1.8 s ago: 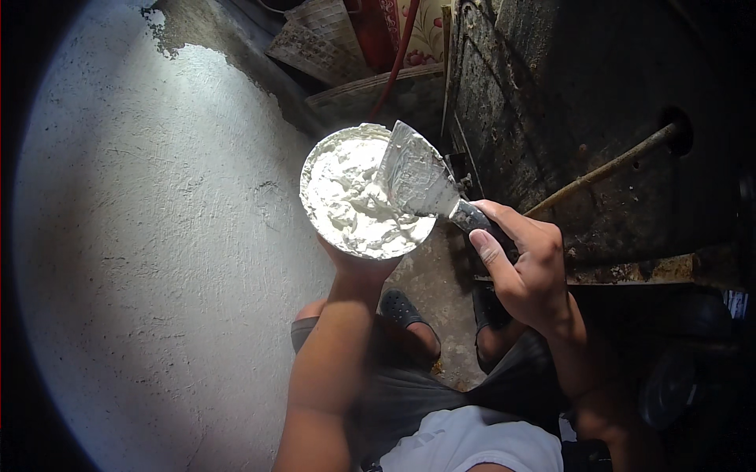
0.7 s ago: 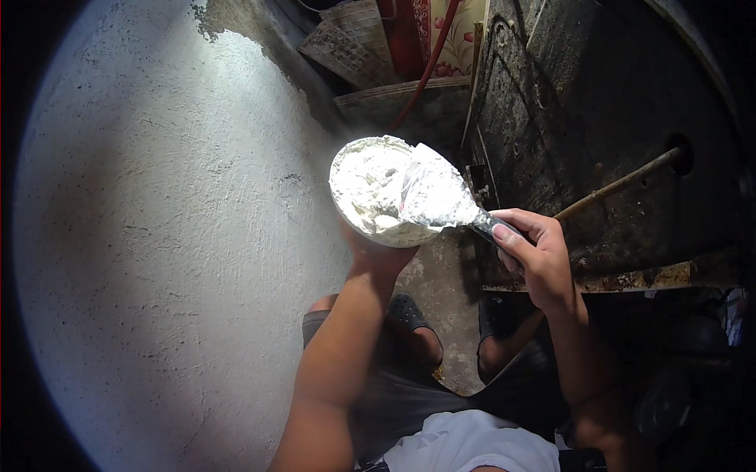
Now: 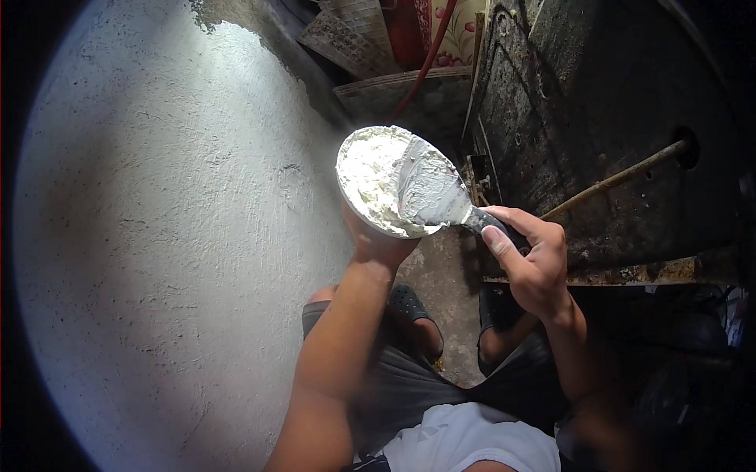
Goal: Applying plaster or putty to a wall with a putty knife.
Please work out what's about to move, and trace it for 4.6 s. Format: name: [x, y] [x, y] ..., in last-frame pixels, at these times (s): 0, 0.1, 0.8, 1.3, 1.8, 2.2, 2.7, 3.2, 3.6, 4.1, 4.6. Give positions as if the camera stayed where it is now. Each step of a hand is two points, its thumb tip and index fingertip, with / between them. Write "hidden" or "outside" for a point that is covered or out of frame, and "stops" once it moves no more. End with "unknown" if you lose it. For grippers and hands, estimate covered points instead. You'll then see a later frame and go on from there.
round tub of white putty: [385, 183] [384, 183] [382, 176] [373, 156] [380, 154] [368, 163] [367, 168] [385, 153] [362, 174] [371, 163] [380, 152]
putty knife with black handle: [446, 199] [449, 199] [445, 176] [341, 28] outside [212, 9] [205, 34] [253, 8] [218, 10] [206, 34] [248, 11]
left hand: [420, 189]/[406, 155] [378, 178]/[400, 150] [338, 175]/[380, 144] [333, 158]/[369, 119] [338, 167]/[378, 140] [334, 166]/[373, 141] [335, 152]/[368, 119] [346, 155]/[380, 127] [333, 157]/[361, 126] unknown
right hand: [490, 232]/[487, 210] [493, 226]/[483, 215] [502, 214]/[471, 220] [383, 61]/[362, 69] [253, 15]/[259, 25] [223, 30]/[233, 24] [219, 63]/[225, 51] [272, 18]/[268, 34] [226, 33]/[223, 53] [209, 60]/[221, 51] [265, 26]/[261, 35]

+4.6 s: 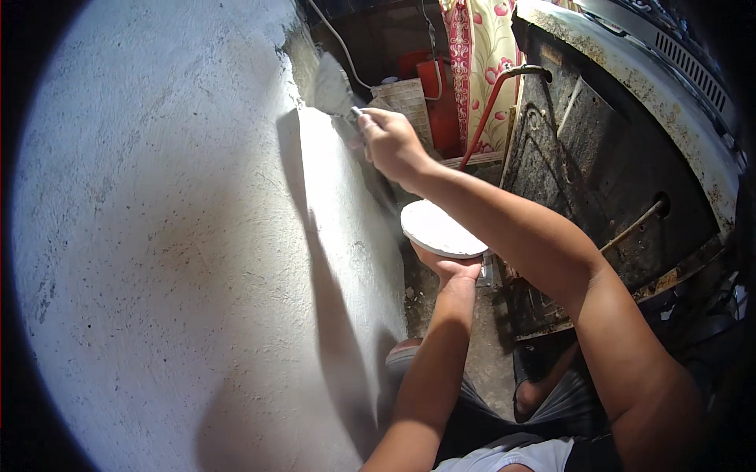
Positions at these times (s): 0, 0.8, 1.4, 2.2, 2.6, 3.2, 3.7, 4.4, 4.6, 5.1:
round tub of white putty: [441, 231] [427, 245] [443, 232] [446, 233] [437, 201] [429, 248] [444, 231] [447, 231] stops
putty knife with black handle: [341, 96] [324, 119] [347, 86] [326, 92] [299, 131] [308, 127] [333, 87] [341, 114] [317, 85] [356, 93]
right hand: [359, 114]/[349, 120] [335, 134]/[324, 153] [362, 126]/[363, 114] [349, 122]/[353, 118] [334, 172]/[329, 158] [339, 164]/[335, 159] [359, 109]/[361, 92] [368, 121]/[371, 111] [348, 99]/[351, 87] [381, 104]/[374, 109]

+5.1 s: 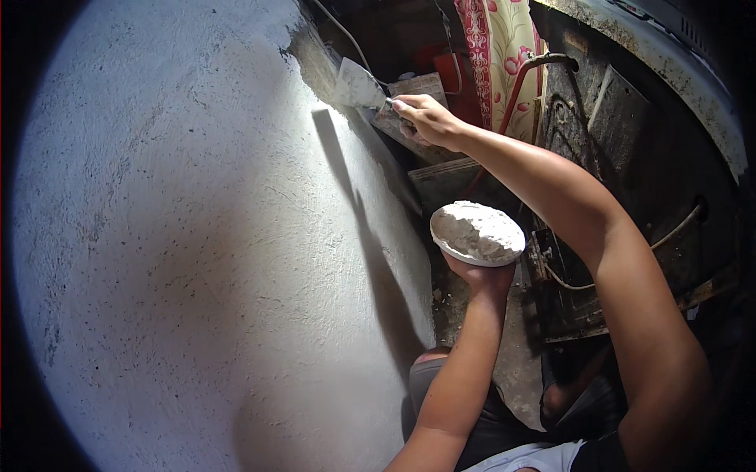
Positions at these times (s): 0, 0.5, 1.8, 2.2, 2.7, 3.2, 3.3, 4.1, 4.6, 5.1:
round tub of white putty: [477, 234] [475, 232] [464, 242] [474, 232] [478, 230] [472, 233] [484, 231] [479, 232] [480, 232] [474, 234]
putty knife with black handle: [369, 92] [337, 73] [311, 98] [319, 60] [344, 77] [325, 122] [359, 96] [322, 82] [350, 95] [349, 94]
right hand: [396, 103]/[389, 108] [356, 89]/[365, 102] [338, 139]/[339, 140] [340, 88]/[346, 103] [369, 102]/[373, 112] [365, 146]/[364, 132] [391, 116]/[384, 103] [353, 103]/[352, 90] [380, 113]/[373, 92] [381, 119]/[384, 109]

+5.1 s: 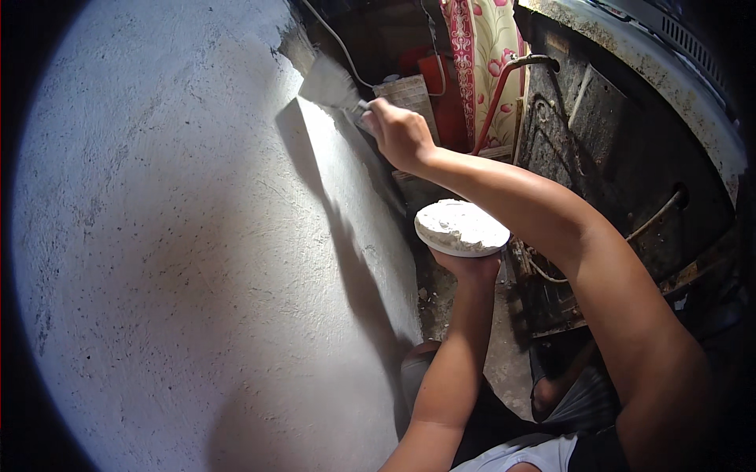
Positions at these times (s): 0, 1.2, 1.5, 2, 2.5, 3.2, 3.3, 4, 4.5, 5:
round tub of white putty: [461, 229] [462, 228] [459, 229] [462, 228] [464, 228] [438, 237] [457, 228] [467, 226] [471, 225] [456, 227]
putty knife with black handle: [339, 92] [340, 123] [351, 100] [348, 127] [335, 109] [309, 148] [334, 132] [341, 98] [358, 86] [333, 124]
right hand: [370, 116]/[374, 107] [355, 132]/[369, 148] [361, 129]/[369, 135] [381, 143]/[387, 144] [350, 151]/[355, 161] [369, 167]/[370, 166] [366, 158]/[375, 157] [364, 121]/[370, 124] [386, 111]/[388, 116] [376, 132]/[378, 129]

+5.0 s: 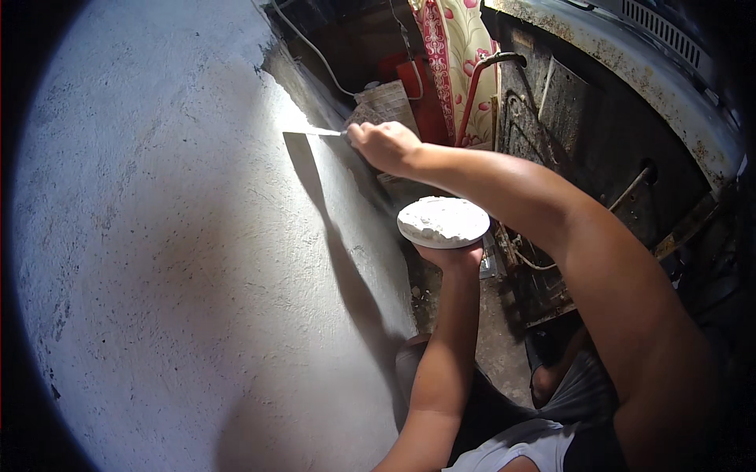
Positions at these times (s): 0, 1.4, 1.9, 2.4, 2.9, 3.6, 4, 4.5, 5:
round tub of white putty: [443, 222] [444, 234] [412, 239] [438, 240] [438, 242] [443, 246] stops
putty knife with black handle: [320, 131] [320, 160] [464, 185] [527, 217] [524, 221] [517, 230] [516, 229] [521, 224] [515, 229]
left hand: [412, 227]/[436, 195] [421, 222]/[442, 197] [389, 243]/[407, 211] [406, 248]/[428, 216] [407, 255]/[433, 222] [410, 263]/[438, 226] [427, 260]/[443, 228] [421, 261]/[445, 228] [410, 261]/[440, 227]
right hand: [361, 136]/[363, 133] [351, 178]/[360, 175] [510, 218]/[487, 233] [540, 258]/[538, 247] [541, 263]/[540, 249] [533, 269]/[533, 254] [534, 266]/[533, 255] [537, 263]/[538, 248] [534, 266]/[533, 253]

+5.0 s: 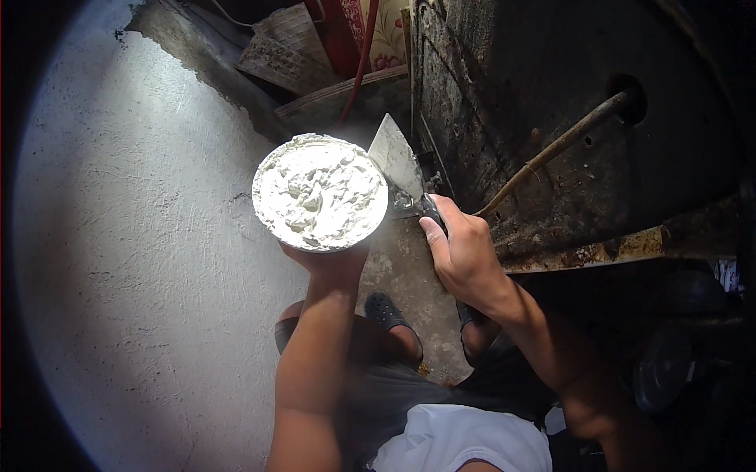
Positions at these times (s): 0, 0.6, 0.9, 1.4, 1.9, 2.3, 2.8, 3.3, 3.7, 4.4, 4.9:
round tub of white putty: [320, 192] [320, 195] [323, 188] [258, 195] [257, 194] [274, 192] [295, 190] hidden hidden [319, 169] [325, 164]
putty knife with black handle: [404, 169] [399, 187] [410, 198] [392, 182] [387, 180] [397, 170] [411, 158] [412, 148] [420, 137] [232, 63] [142, 18]
left hand: [280, 213]/[312, 169] [280, 210]/[316, 167] [294, 205]/[316, 166] [221, 222]/[245, 168] [216, 227]/[244, 165] [233, 226]/[265, 167] [247, 223]/[289, 162] unknown
right hand: [429, 220]/[430, 201] [425, 225]/[433, 222] [430, 229]/[439, 229] [431, 221]/[430, 207] [433, 225]/[439, 195] [439, 219]/[447, 188] [443, 214]/[454, 178] [441, 212]/[454, 170] [435, 205]/[457, 164] [282, 103]/[285, 89] [173, 12]/outside

